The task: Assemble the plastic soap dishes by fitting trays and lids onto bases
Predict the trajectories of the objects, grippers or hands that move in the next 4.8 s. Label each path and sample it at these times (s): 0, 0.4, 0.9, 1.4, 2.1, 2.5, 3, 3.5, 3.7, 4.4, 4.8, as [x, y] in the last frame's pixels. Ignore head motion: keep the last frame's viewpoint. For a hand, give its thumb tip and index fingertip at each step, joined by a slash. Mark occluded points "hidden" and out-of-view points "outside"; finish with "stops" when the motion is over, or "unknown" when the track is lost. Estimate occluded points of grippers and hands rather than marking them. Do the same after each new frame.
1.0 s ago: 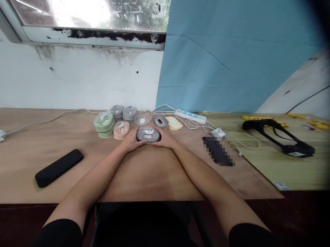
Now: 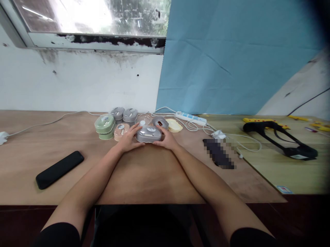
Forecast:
grey soap dish with clear lid: [149, 134] [150, 133] [143, 126] [126, 124] [125, 124] [123, 124] [122, 124] [122, 123] [122, 123] stops
left hand: [144, 145]/[143, 127] [144, 142]/[142, 126] [139, 137]/[135, 124] [131, 131]/[122, 120] [129, 130]/[127, 124] [129, 130]/[126, 125] [128, 129]/[125, 124] [128, 129]/[124, 124] [130, 130]/[128, 125] [142, 143]/[142, 141] [142, 143]/[142, 142]
right hand: [153, 143]/[156, 125] [154, 143]/[156, 124] [153, 140]/[159, 120] [153, 140]/[156, 124] [153, 140]/[154, 126] [154, 140]/[154, 126] [153, 140]/[154, 126] [153, 140]/[154, 126] [154, 140]/[154, 126] [165, 129]/[163, 123] [174, 132]/[173, 128]

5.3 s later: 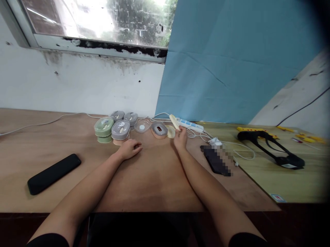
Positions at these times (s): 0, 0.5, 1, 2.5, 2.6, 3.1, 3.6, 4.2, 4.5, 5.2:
cream soap dish base: [175, 123] [147, 145] [147, 147] [147, 153] [147, 153] [147, 153] [147, 153] [147, 153] [147, 153] [150, 156]
grey slotted soap tray: [159, 128] [159, 128] [159, 128] [159, 125] [159, 125] [148, 136] [150, 138] [148, 144] [149, 146] [150, 150]
left hand: [142, 148]/[142, 146] [143, 148]/[141, 136] [143, 147]/[141, 137] [142, 147]/[142, 141] [142, 147]/[142, 139] [141, 144]/[133, 127] [139, 141]/[136, 137] [140, 142]/[136, 144] [140, 142]/[134, 147] [143, 147]/[135, 152]
right hand: [177, 130]/[178, 128] [157, 138]/[153, 136] [155, 139]/[154, 140] [157, 137]/[164, 134] [156, 137]/[163, 135] [157, 143]/[157, 138] [162, 140]/[159, 138] [158, 140]/[157, 138] [156, 139]/[158, 144] [155, 143]/[163, 148]

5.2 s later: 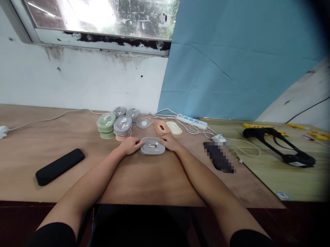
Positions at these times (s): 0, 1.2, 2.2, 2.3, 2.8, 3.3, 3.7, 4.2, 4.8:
left hand: [145, 142]/[137, 147] [143, 139]/[141, 140] [142, 139]/[141, 138] [142, 139]/[141, 138] [150, 133]/[147, 125] [151, 133]/[147, 127] [151, 132]/[146, 134] [149, 129]/[148, 127] [138, 134]/[135, 124]

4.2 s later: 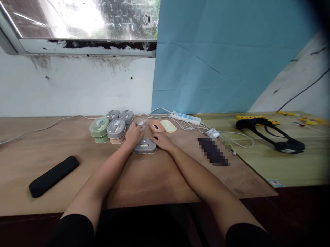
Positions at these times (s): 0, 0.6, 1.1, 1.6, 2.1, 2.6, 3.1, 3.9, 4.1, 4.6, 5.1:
clear plastic lid with sticker: [141, 123] [137, 130] [143, 138] [142, 141] [144, 138] [145, 137] [144, 138] [144, 138] [144, 138] [145, 136] [144, 135]
left hand: [143, 130]/[141, 128] [130, 136]/[127, 127] [133, 135]/[136, 132] [133, 134]/[136, 137] [138, 140]/[136, 134] [140, 143]/[136, 134] [142, 151]/[136, 133] [142, 151]/[135, 133] [142, 151]/[135, 133] [141, 149]/[140, 131] [141, 148]/[140, 134]
right hand: [150, 138]/[154, 142] [150, 136]/[151, 134] [146, 150]/[148, 127] [145, 153]/[144, 133] [145, 146]/[147, 131] [146, 144]/[148, 131] [147, 149]/[147, 132] [147, 150]/[146, 132] [147, 149]/[146, 131] [147, 148]/[147, 129] [147, 148]/[148, 127]

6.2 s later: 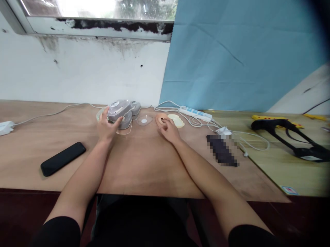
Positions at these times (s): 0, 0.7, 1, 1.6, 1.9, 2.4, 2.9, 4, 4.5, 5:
cream soap dish base: [177, 121] [174, 119] [174, 118] [176, 116] [162, 117] [149, 133] [150, 139] [150, 143] stops
peach slotted soap tray: [162, 121] [162, 121] [162, 121] [162, 121] [162, 121] [162, 121] [162, 121] [154, 126] [153, 128] [150, 134]
left hand: [121, 118]/[108, 107] [122, 119]/[104, 107] [120, 118]/[102, 107] [150, 143]/[151, 140] [144, 136]/[142, 122] [142, 133]/[143, 124] [144, 138]/[143, 132] [145, 136]/[141, 121] [143, 133]/[142, 121] [142, 131]/[141, 123]
right hand: [160, 128]/[160, 120] [172, 124]/[174, 120] [174, 123]/[173, 122] [182, 121]/[181, 121] [174, 120]/[173, 122] [158, 128]/[159, 124] [156, 132]/[154, 132] unknown

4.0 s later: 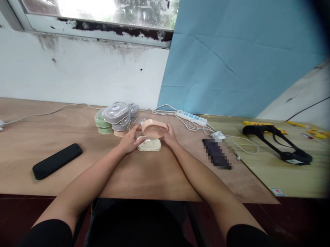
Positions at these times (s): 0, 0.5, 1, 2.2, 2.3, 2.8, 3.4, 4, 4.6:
cream soap dish base: [149, 144] [149, 144] [149, 144] [149, 144] [149, 144] [152, 152] hidden hidden hidden
peach slotted soap tray: [154, 129] [153, 131] [150, 136] [149, 144] [150, 144] [151, 144] stops
clear plastic lid with sticker: [141, 122] [141, 122] [141, 122] [141, 122] [141, 122] [141, 122] [141, 122] [155, 121] [167, 127]
left hand: [144, 138]/[140, 123] [142, 135]/[141, 123] [141, 134]/[140, 126] [141, 135]/[141, 137] [141, 134]/[141, 134] [149, 153]/[150, 140] [152, 149]/[151, 138] [154, 145]/[150, 132] [150, 142]/[145, 125]

